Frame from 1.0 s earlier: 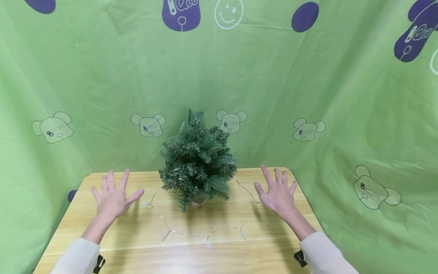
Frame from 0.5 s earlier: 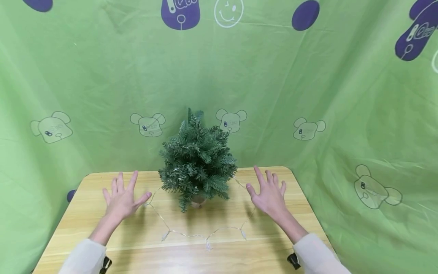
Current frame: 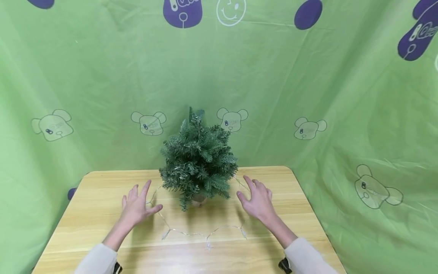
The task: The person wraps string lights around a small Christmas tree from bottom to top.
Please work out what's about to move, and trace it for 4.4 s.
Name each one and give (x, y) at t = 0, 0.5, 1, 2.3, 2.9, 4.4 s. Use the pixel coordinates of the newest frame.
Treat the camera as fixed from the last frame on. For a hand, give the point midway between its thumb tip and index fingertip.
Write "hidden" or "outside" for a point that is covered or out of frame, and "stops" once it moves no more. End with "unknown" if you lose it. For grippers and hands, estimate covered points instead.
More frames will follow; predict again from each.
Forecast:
left hand: (167, 192) (176, 198) (181, 205) (185, 226) (183, 230) (183, 231)
right hand: (252, 183) (242, 190) (236, 197) (228, 224) (229, 228) (233, 222)

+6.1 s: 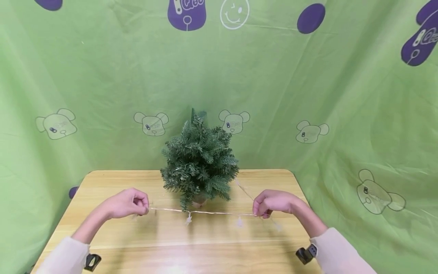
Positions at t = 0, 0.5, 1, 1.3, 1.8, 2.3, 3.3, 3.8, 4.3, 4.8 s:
white star string lights: (204, 212) (203, 216) (202, 203) (202, 198) (202, 194) (201, 193) (201, 196) (205, 182) (209, 185) (214, 180)
left hand: (159, 211) (154, 217) (144, 206) (140, 196) (143, 181) (142, 178) (136, 184) (146, 169) (152, 184) (151, 179)
right hand: (268, 214) (275, 214) (278, 204) (279, 202) (278, 199) (280, 198) (283, 205) (287, 190) (292, 178) (298, 168)

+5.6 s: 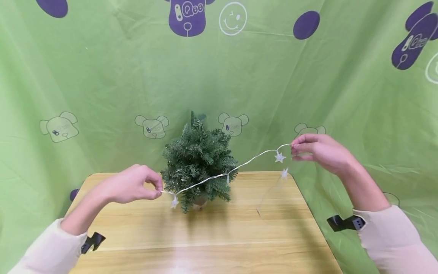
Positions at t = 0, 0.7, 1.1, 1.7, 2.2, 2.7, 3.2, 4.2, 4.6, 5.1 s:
white star string lights: (228, 174) (235, 180) (237, 178) (238, 177) (251, 167) (249, 171) (249, 181) (247, 141) (254, 141) (255, 141)
left hand: (171, 195) (194, 205) (196, 204) (207, 194) (255, 173) (251, 183) (250, 193) (252, 152) (260, 151) (261, 154)

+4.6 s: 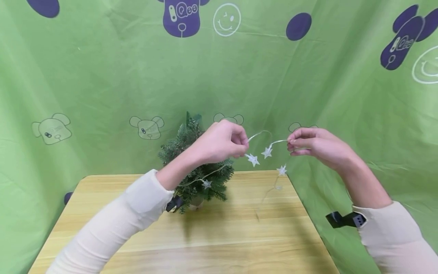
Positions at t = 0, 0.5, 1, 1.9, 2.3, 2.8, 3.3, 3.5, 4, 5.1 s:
white star string lights: (249, 140) (250, 141) (251, 145) (260, 145) (256, 146) (250, 141) (246, 142) (243, 142) (248, 149) (254, 146)
left hand: (255, 150) (256, 153) (259, 161) (256, 155) (255, 152) (249, 138) (241, 136) (238, 134) (248, 140) (263, 143)
right hand: (299, 143) (298, 144) (297, 145) (297, 149) (293, 151) (289, 151) (283, 153) (281, 154) (277, 155) (277, 162)

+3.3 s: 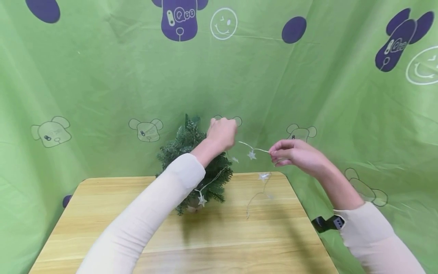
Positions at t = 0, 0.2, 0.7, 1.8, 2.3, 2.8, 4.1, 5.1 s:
white star string lights: (243, 143) (241, 143) (245, 151) (251, 147) (246, 131) (243, 126) (237, 127) (225, 136)
left hand: (239, 137) (236, 136) (245, 141) (260, 144) (250, 126) (245, 119) (234, 120) (208, 120)
right hand: (280, 154) (278, 155) (274, 156) (274, 163) (276, 163) (278, 163) (276, 164) (270, 163)

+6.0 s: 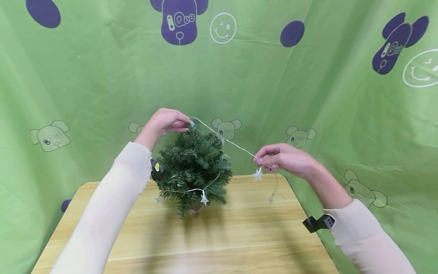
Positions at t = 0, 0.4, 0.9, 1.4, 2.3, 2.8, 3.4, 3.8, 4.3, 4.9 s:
white star string lights: (220, 137) (220, 138) (218, 139) (218, 138) (237, 144) (232, 135) (219, 133) (214, 133) (200, 148) (194, 166)
left hand: (199, 120) (197, 125) (194, 137) (203, 119) (245, 143) (229, 122) (200, 112) (193, 111) (174, 133) (165, 163)
right hand: (266, 162) (267, 162) (267, 162) (267, 161) (270, 159) (268, 160) (265, 162) (264, 163) (261, 171) (261, 179)

